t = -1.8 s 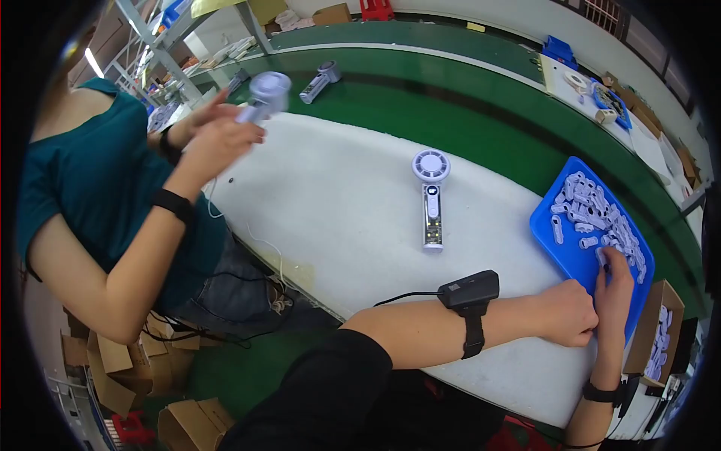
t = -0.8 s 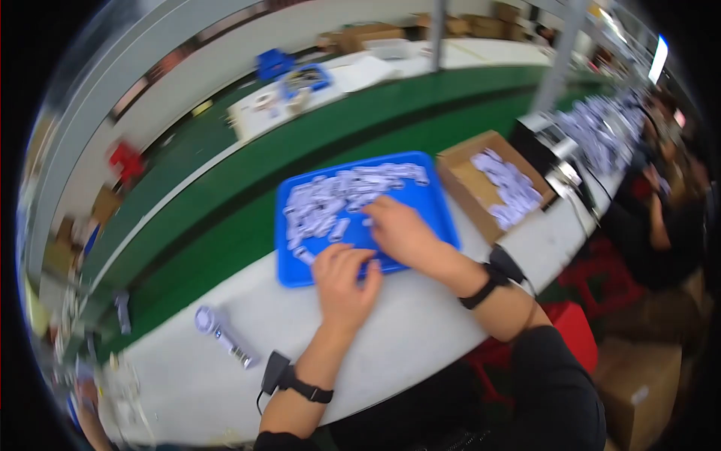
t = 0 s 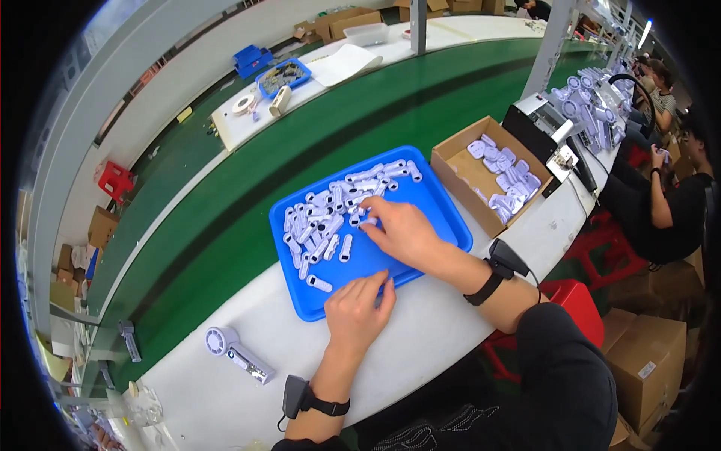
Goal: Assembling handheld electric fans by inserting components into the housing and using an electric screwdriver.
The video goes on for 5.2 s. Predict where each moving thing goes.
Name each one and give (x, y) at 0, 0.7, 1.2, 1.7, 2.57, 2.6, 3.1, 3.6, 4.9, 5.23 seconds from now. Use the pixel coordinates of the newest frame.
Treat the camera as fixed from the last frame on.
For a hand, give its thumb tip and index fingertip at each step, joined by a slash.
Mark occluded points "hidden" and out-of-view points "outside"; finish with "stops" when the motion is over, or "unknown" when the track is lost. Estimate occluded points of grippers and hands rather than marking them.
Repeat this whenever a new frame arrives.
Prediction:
lavender fan button panel with black display: (346, 248) (346, 248) (346, 248) (360, 254) (358, 265) (358, 265) (353, 263) (340, 253) (339, 261) (340, 260)
lavender fan button panel with black display: (370, 221) (368, 223) (364, 253) (374, 252) stops
left hand: (387, 281)/(383, 277) (385, 281)/(384, 275) (394, 284)/(393, 280) (372, 271)/(367, 267) (362, 273)/(351, 261) (361, 273)/(351, 261) (358, 271)/(351, 260) (342, 263)/(340, 248) (341, 262)/(347, 253) (343, 261)/(348, 253)
right hand: (368, 228)/(368, 208) (368, 231)/(364, 214) (363, 244)/(359, 232) (371, 254)/(359, 243) (374, 264)/(352, 252) (374, 265)/(351, 253) (365, 266)/(341, 251) (357, 255)/(341, 236) (360, 255)/(341, 250) (360, 256)/(343, 249)

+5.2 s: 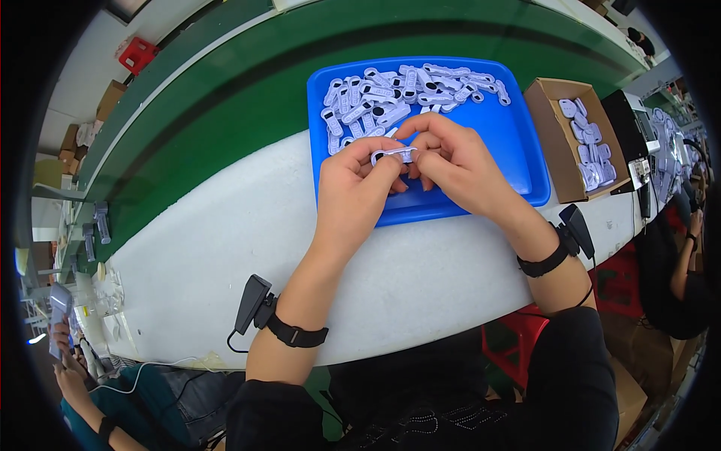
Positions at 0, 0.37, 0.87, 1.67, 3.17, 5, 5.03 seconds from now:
left hand: (395, 157)/(403, 150) (395, 159)/(403, 150) (395, 159)/(400, 152) (390, 156)/(394, 150) (384, 150)/(391, 138) (386, 152)/(382, 131) (387, 152)/(382, 131)

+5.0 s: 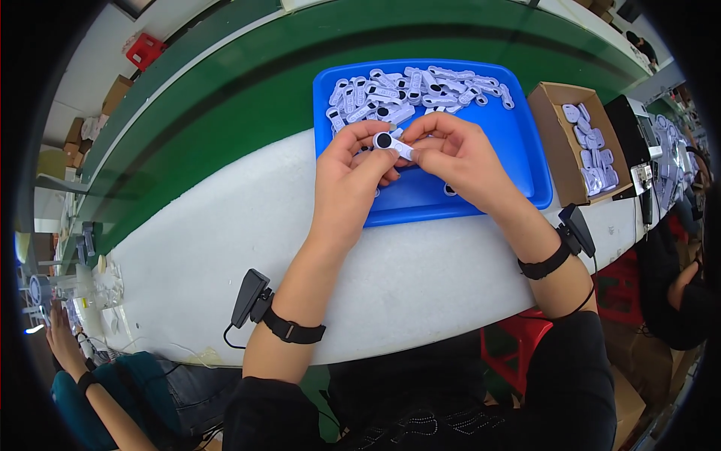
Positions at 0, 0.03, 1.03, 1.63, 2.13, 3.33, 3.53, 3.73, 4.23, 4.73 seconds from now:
lavender fan button panel with black display: (394, 145) (394, 145) (391, 147) (398, 138) (401, 140) (370, 141) (385, 142) (380, 139) (374, 139) (372, 137)
left hand: (391, 150)/(387, 129) (391, 150)/(388, 129) (387, 146)/(389, 133) (384, 143)/(389, 133) (389, 146)/(393, 134) (375, 151)/(377, 131) (374, 151)/(374, 129) (368, 150)/(368, 129) (357, 142)/(359, 124) (364, 134)/(361, 122)
right hand: (417, 156)/(404, 141) (417, 156)/(404, 141) (414, 157)/(402, 144) (427, 127)/(413, 124) (425, 126)/(412, 121) (390, 152)/(388, 139) (401, 150)/(397, 135) (396, 150)/(392, 134) (385, 153)/(383, 134) (388, 142)/(390, 146)

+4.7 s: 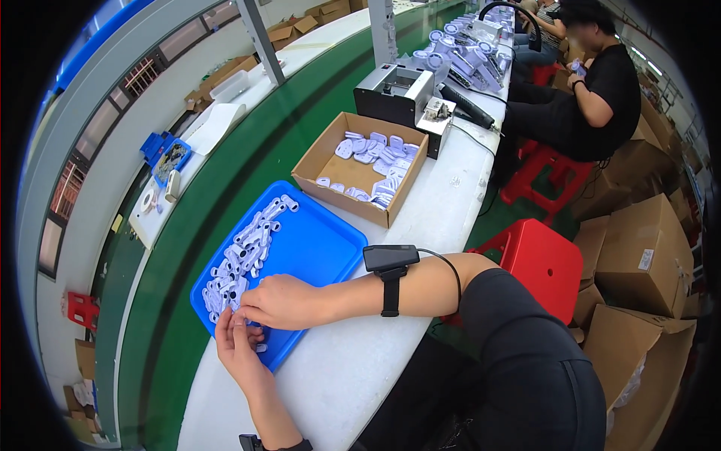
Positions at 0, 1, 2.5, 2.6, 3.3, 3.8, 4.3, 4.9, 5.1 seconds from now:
lavender fan button panel with black display: (240, 315) (242, 311) (247, 313) (247, 310) (244, 319) (243, 319) (233, 322) (234, 326) (234, 335)
left hand: (234, 317)/(231, 308) (242, 319)/(237, 313) (237, 327)/(250, 323) (242, 327)/(250, 323) (244, 332)/(244, 329) (241, 329)/(248, 327) (222, 328)/(245, 330) (217, 331)/(238, 322) (216, 330)/(238, 323)
right hand: (245, 313)/(253, 311) (246, 314)/(243, 300) (248, 321)/(252, 309) (245, 318)/(247, 306) (244, 325)/(241, 312) (243, 320)/(255, 307) (241, 324)/(236, 312) (239, 333)/(242, 321) (240, 340)/(243, 327)

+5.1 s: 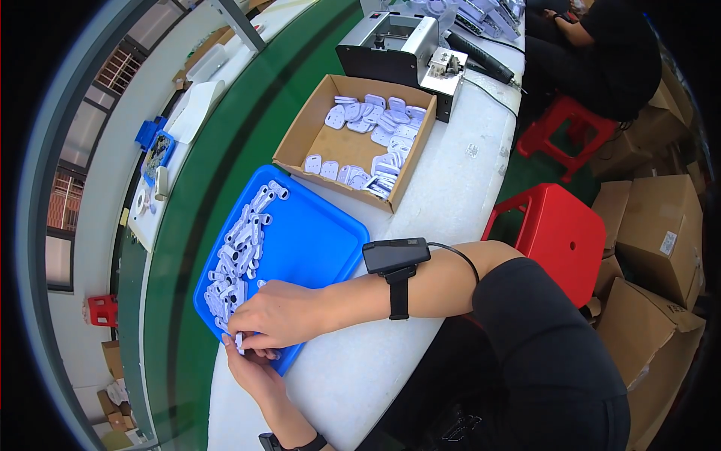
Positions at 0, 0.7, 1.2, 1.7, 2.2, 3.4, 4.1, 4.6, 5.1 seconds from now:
lavender fan button panel with black display: (240, 342) (240, 333) (241, 341) (238, 339) (244, 333) (245, 341) (248, 348) (249, 351) (249, 355)
left hand: (223, 336)/(244, 324) (225, 336)/(247, 329) (223, 336)/(243, 327) (221, 337)/(245, 331) (222, 336)/(247, 333) (221, 337)/(249, 337) stops
right hand: (245, 353)/(246, 336) (244, 343)/(247, 326) (246, 348)/(249, 332) (246, 349)/(246, 333) (244, 346)/(250, 333) (252, 347)/(260, 335) (259, 355)/(258, 344) stops

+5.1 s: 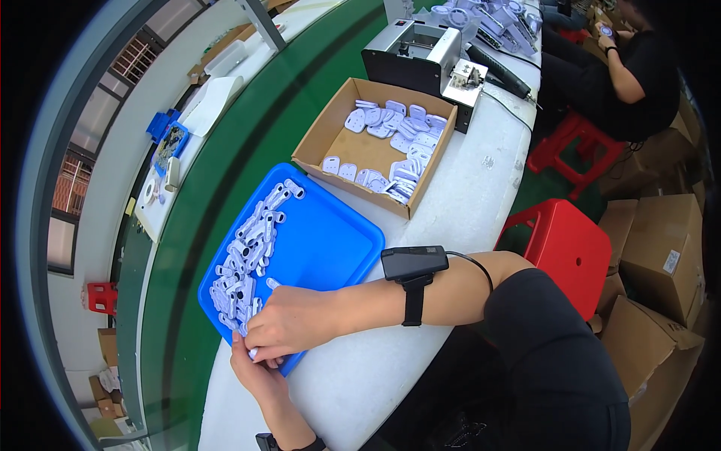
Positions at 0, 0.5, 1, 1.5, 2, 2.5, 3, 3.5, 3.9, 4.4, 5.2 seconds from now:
right hand: (265, 358)/(263, 346) (266, 363)/(260, 350) (265, 364)/(259, 350) (265, 362)/(258, 349) (259, 361)/(250, 352) (261, 363)/(258, 348) (264, 365)/(262, 352) (263, 361)/(259, 348) (269, 353)/(259, 343) (266, 349)/(263, 339) (266, 364)/(262, 347)

